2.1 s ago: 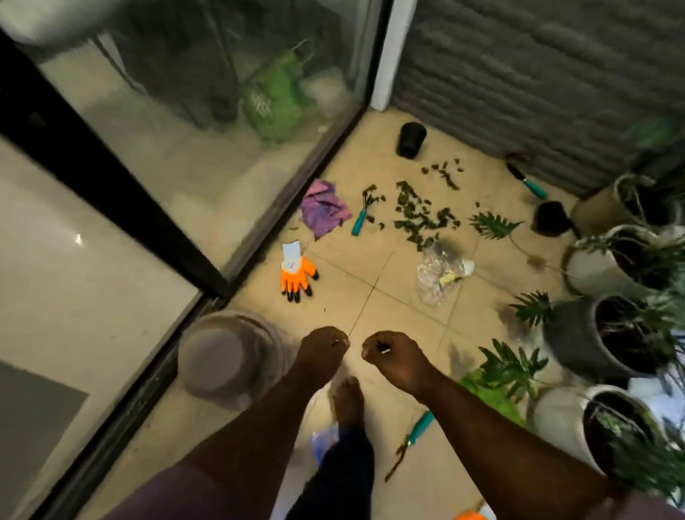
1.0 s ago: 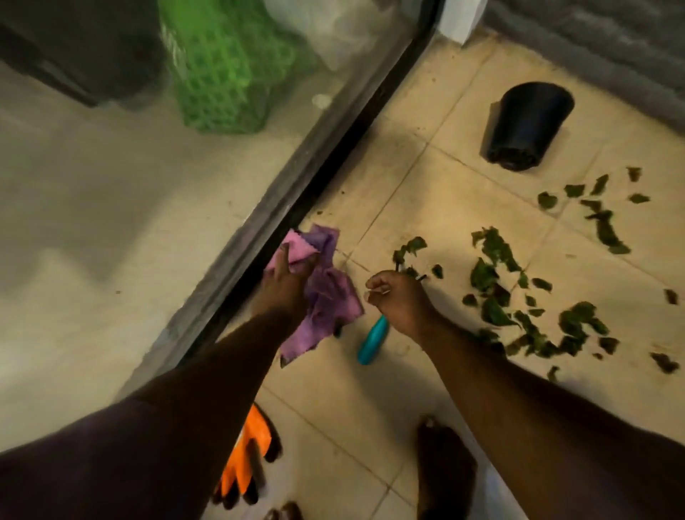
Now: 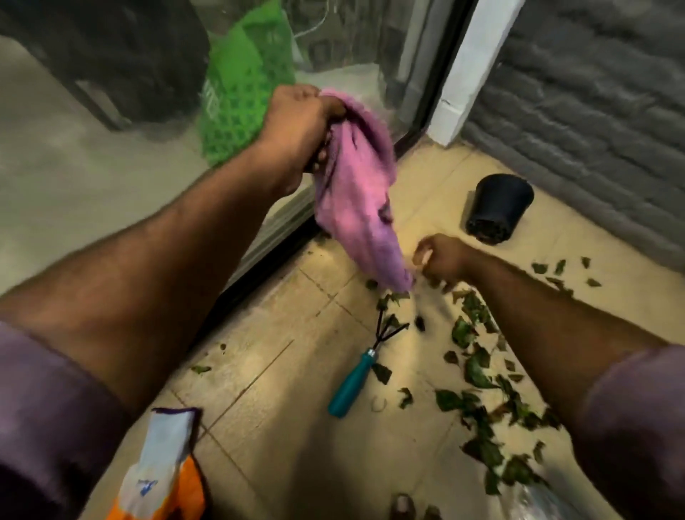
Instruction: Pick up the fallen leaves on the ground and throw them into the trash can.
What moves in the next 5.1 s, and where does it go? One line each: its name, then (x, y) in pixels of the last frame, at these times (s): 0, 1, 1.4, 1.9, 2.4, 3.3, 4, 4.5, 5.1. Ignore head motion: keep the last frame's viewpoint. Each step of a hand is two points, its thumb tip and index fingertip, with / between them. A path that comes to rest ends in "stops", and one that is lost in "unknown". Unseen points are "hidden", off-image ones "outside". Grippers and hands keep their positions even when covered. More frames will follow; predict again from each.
pink and purple cloth: (359, 191) (283, 298) (291, 287) stops
teal-handled hand cultivator: (365, 365) (365, 365) (365, 365) (371, 325) (290, 349) (311, 293) stops
pile of green leaf scraps: (487, 386) (487, 386) (487, 386) (487, 386) (487, 386) (496, 404) (492, 380) (486, 386) (495, 413)
left hand: (338, 118)/(330, 118) (353, 280)/(355, 267) (377, 276)/(373, 251) (376, 328)/(372, 292) (357, 315)/(361, 291) (506, 335)/(496, 311) (512, 301)/(499, 266) (500, 293)/(500, 267) (542, 369)/(543, 339)
right hand: (422, 270)/(413, 265) (381, 297)/(374, 287) (441, 316)/(436, 312) (423, 323)/(415, 314) (386, 354)/(378, 341) (541, 381)/(548, 371) (569, 268)/(571, 266) (518, 306)/(513, 292) (598, 395)/(596, 382)

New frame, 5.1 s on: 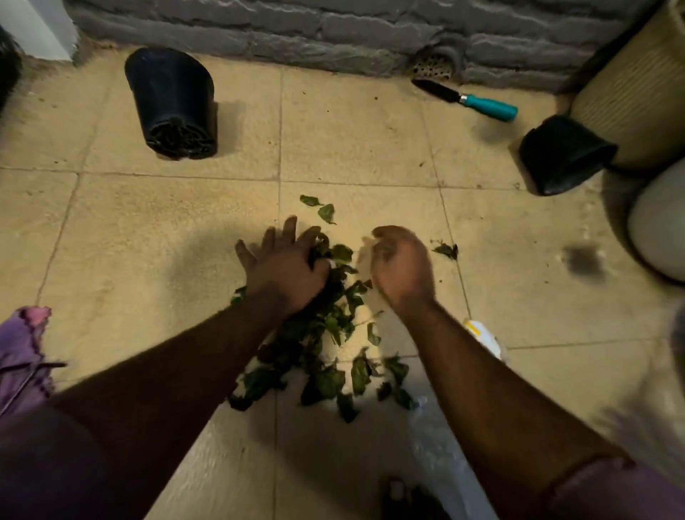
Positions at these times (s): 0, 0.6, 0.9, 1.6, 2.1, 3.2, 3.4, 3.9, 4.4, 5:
pile of green leaf scraps: (319, 332) (300, 322) (292, 352) (301, 372) (299, 376) (299, 379) (298, 379) (281, 366) (279, 361) (273, 362)
left hand: (324, 256)/(312, 223) (306, 223)/(297, 196) (278, 288)/(291, 264) (267, 248)/(240, 227) (262, 283)/(272, 269) (271, 342)/(285, 320) (265, 338)/(265, 308) (233, 317)/(279, 310) (228, 313)/(249, 312) (311, 447)/(240, 361)
right hand: (380, 243)/(376, 230) (333, 215)/(337, 194) (317, 310)/(299, 293) (362, 249)/(358, 235) (307, 287)/(294, 274) (317, 334)/(296, 323) (325, 321)/(293, 317) (278, 307)/(292, 287) (289, 307)/(297, 283) (315, 330)/(317, 297)

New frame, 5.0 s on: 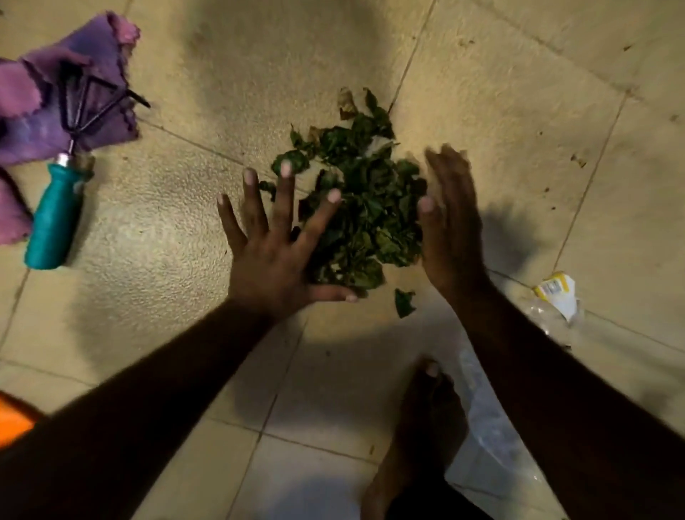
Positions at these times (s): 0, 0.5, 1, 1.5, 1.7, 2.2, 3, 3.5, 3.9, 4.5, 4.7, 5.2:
pile of green leaf scraps: (359, 204) (371, 198) (364, 220) hidden hidden hidden hidden outside outside hidden hidden hidden
left hand: (360, 295)/(329, 186) (362, 186)/(348, 138) (343, 169)/(364, 197) unknown
right hand: (424, 190)/(428, 159) (329, 264)/(387, 170) (342, 191)/(341, 174) unknown

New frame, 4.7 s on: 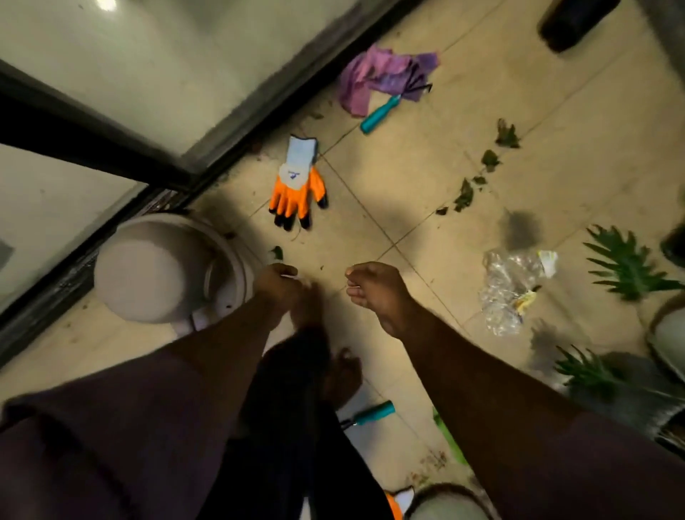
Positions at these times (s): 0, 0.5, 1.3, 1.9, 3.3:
small bunch of green leaf scraps: (488, 163) (488, 163) (488, 163) (488, 163) (453, 162)
left hand: (299, 284)/(296, 274) (286, 253)/(274, 245) (445, 191)/(435, 191) (454, 170)/(463, 186) (425, 139)/(435, 141)
right hand: (347, 276)/(347, 278) (334, 237)/(335, 238) (452, 208)/(479, 179) (462, 192)/(462, 185) (461, 163)/(463, 141)

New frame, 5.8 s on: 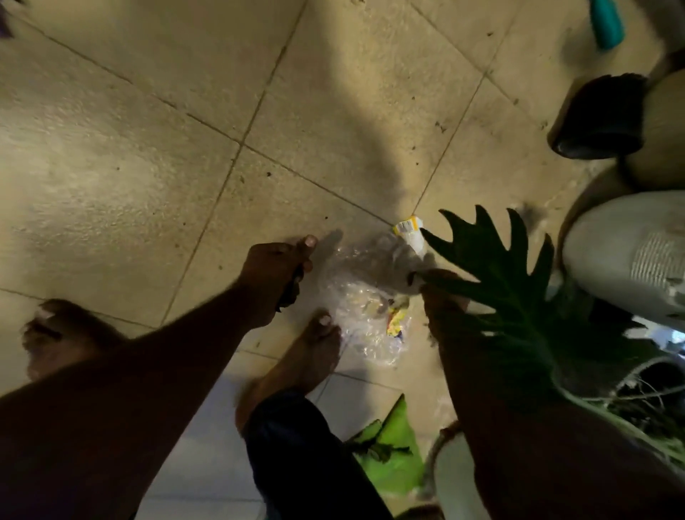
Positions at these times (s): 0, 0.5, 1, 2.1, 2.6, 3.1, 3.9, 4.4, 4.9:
small bunch of green leaf scraps: (289, 292) (301, 268) (125, 289) outside outside outside outside outside outside
left hand: (312, 238)/(308, 267) (328, 218)/(323, 244) (57, 199)/(95, 252) outside outside unknown

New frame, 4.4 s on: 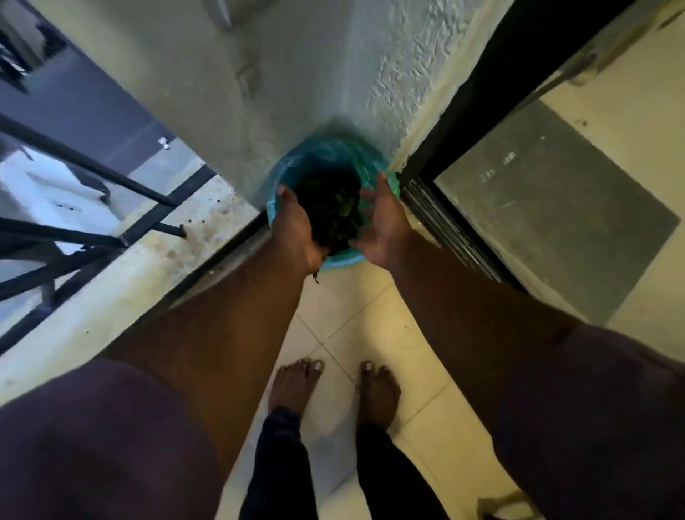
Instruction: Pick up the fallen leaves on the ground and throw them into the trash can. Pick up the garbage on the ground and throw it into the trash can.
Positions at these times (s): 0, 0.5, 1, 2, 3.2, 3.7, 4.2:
left hand: (287, 182)/(322, 199) (445, 441)/(449, 445) outside outside outside outside outside
right hand: (376, 174)/(349, 188) (455, 469)/(449, 442) outside outside unknown

